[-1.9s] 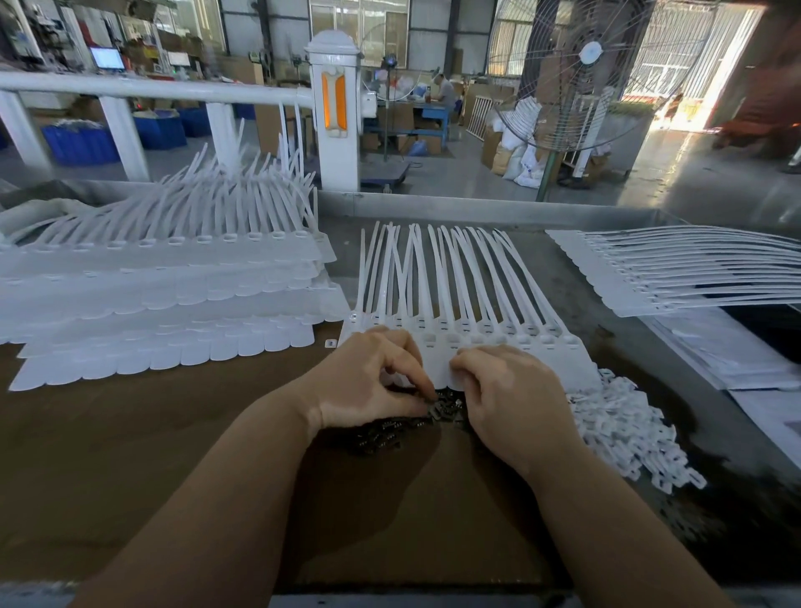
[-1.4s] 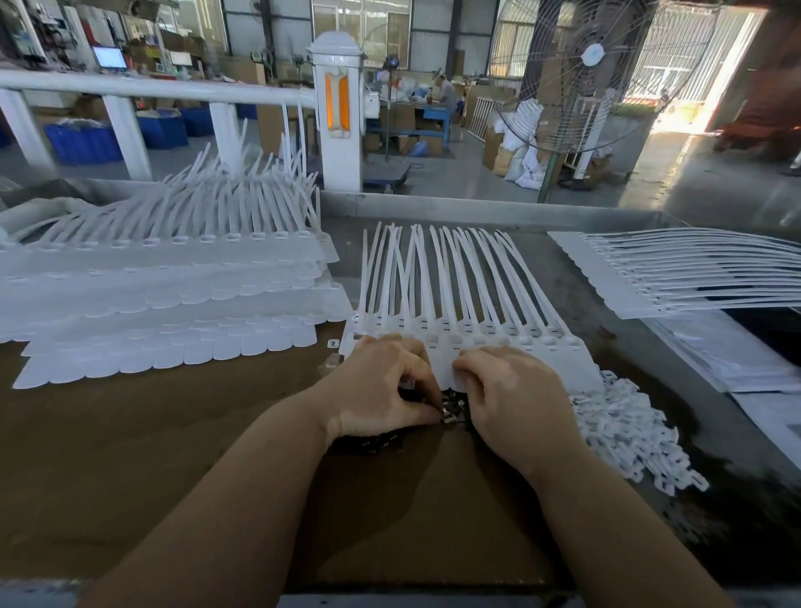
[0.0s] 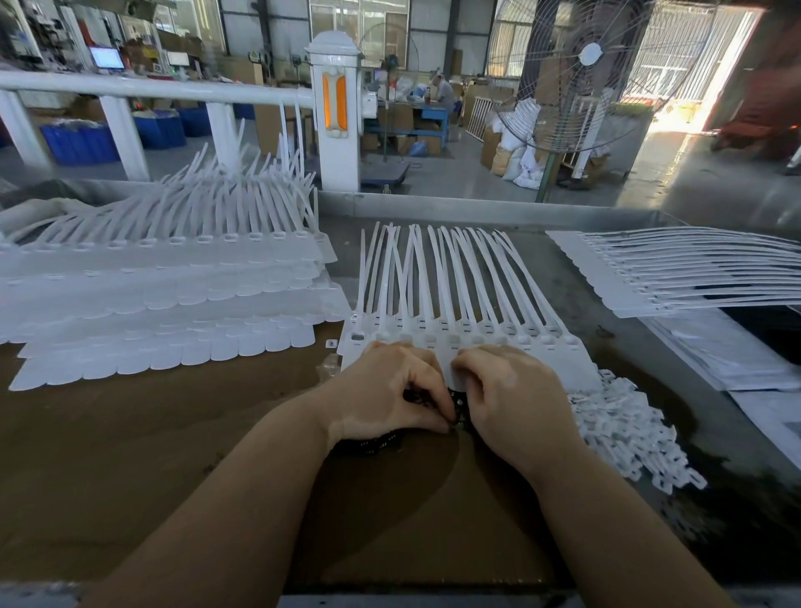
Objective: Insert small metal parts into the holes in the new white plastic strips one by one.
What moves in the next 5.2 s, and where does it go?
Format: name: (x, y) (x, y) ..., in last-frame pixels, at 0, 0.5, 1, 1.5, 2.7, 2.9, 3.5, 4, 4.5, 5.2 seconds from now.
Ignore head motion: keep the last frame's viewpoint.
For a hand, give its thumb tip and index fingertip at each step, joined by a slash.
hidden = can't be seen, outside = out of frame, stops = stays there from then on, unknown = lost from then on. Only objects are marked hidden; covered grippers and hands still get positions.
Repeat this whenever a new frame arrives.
small metal clip: hidden hidden hidden hidden (407, 328) (398, 322) (404, 359) (405, 352) (391, 328) (375, 318)
left hand: (455, 427)/(464, 418) (454, 424)/(463, 418) (453, 422)/(463, 416) (447, 395)/(456, 394) (399, 328)/(407, 317) (392, 322)/(402, 320) (401, 331)/(408, 329) (403, 349)/(410, 349) (393, 327)/(394, 321) (373, 321)/(372, 311)

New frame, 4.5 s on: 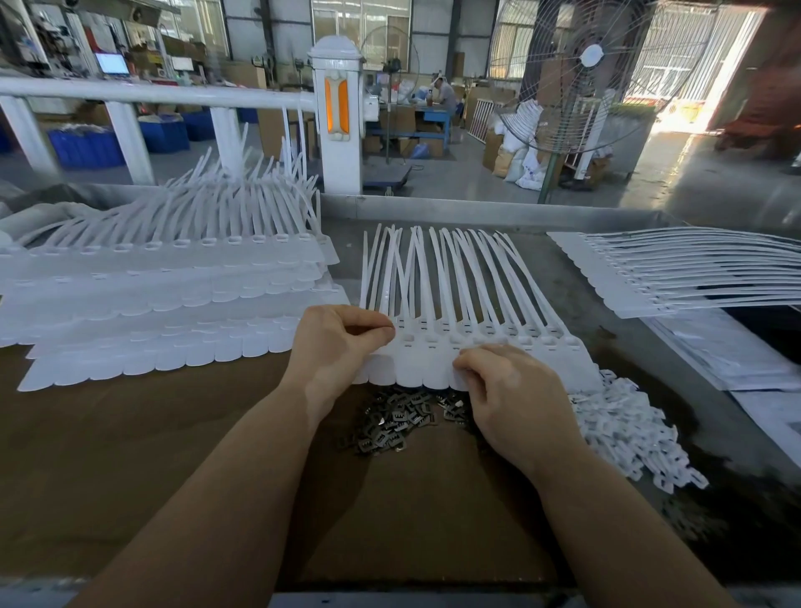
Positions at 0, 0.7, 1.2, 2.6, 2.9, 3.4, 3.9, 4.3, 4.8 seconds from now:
small metal clip: (393, 328) (377, 319) (376, 332) (384, 335) stops
small metal clip: hidden hidden hidden hidden hidden hidden hidden (458, 410) (453, 363)
left hand: (395, 328)/(396, 322) (376, 322)/(374, 312) (374, 321)/(382, 299) (397, 301)/(404, 293) (435, 366)/(442, 366) (441, 381)/(458, 382) (457, 400)/(473, 393) (461, 407)/(473, 401) (446, 362)/(460, 357)

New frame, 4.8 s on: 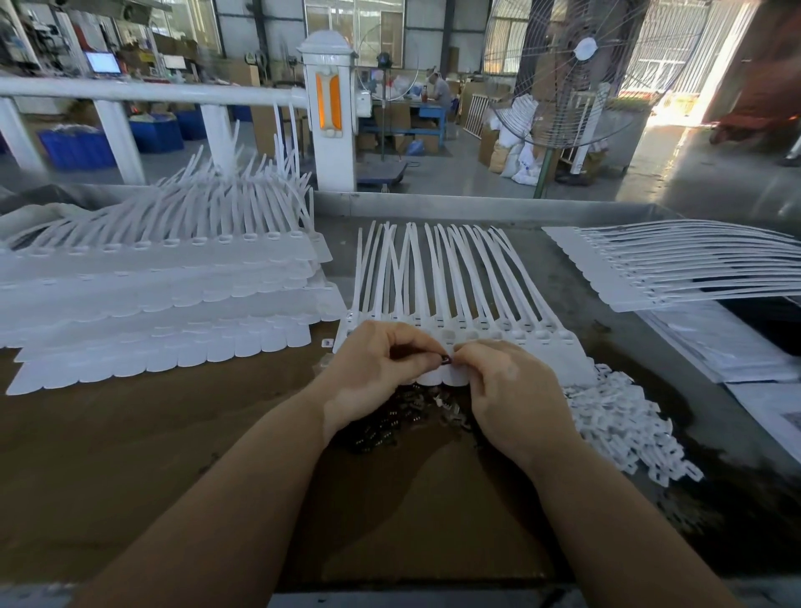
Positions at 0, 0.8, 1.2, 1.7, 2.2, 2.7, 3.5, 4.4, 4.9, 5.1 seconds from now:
small metal clip: (446, 360) (395, 323) (397, 329) stops
left hand: (439, 359)/(453, 354) (394, 311)/(393, 313) (398, 318)/(397, 318) (406, 326)/(402, 326) (392, 320)/(398, 320) (377, 318)/(406, 327) (350, 325)/(401, 323) stops

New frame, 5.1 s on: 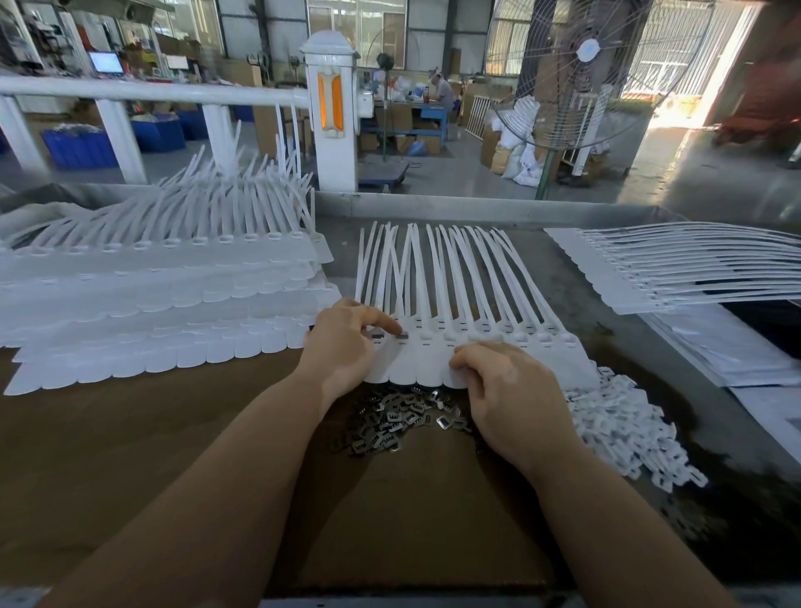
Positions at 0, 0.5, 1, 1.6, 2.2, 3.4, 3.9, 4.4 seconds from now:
small metal clip: hidden hidden hidden (423, 334) (423, 336) (418, 326) (416, 327) (413, 319)
left hand: (356, 328)/(402, 329) (442, 385)/(451, 384) (456, 400)/(466, 394) (418, 325)/(427, 332) (418, 336)/(427, 329) (412, 326)/(423, 325) (415, 330)/(427, 313) (409, 323)/(411, 320)

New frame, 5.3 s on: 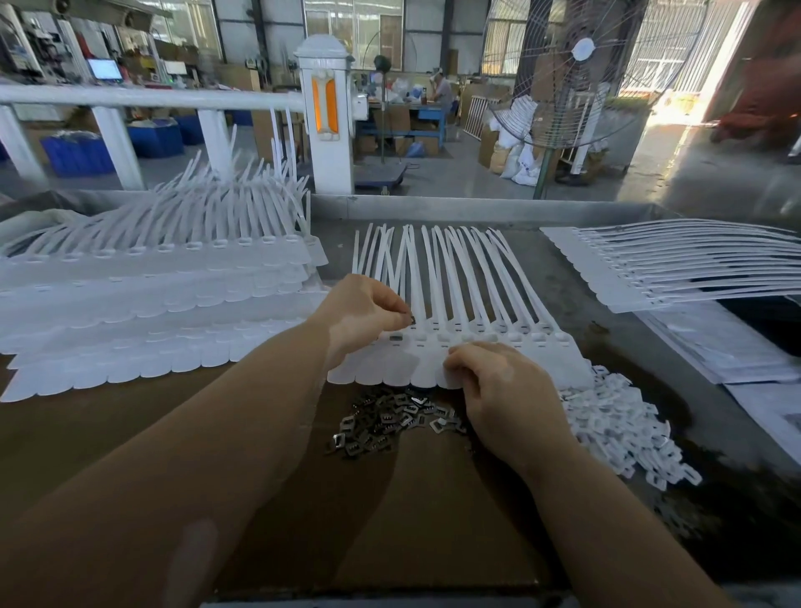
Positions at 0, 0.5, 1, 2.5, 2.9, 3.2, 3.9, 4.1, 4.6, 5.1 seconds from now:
small metal clip: (412, 320) (421, 330) (422, 339) stops
left hand: (409, 317)/(411, 316) (421, 323)/(422, 325) (427, 334)/(424, 329) (449, 404)/(455, 403) (444, 392)/(452, 395) (454, 417)/(459, 403) (468, 410)/(474, 398) (468, 412)/(471, 407) (463, 411)/(472, 402) (467, 415)/(463, 410)

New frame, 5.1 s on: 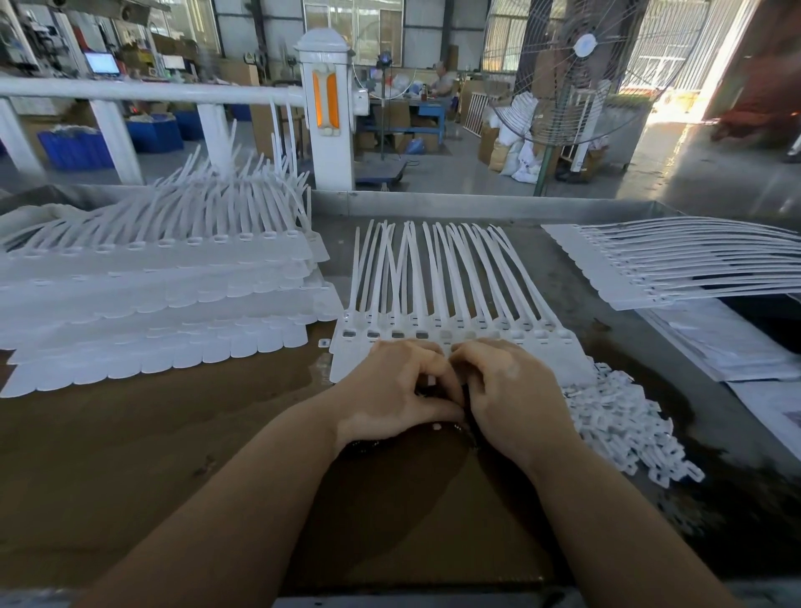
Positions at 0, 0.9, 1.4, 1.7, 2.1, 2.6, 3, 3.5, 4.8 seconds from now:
small metal clip: hidden (431, 347) (432, 341) (428, 338) (430, 324) (444, 327) (446, 334) stops
left hand: (468, 412)/(465, 408) (425, 345)/(438, 342) (428, 342)/(436, 334) (423, 342)/(435, 328) (424, 323)/(429, 321) (444, 316)/(443, 321) (447, 327)/(450, 329) (432, 312)/(435, 311) (440, 414)/(445, 408)

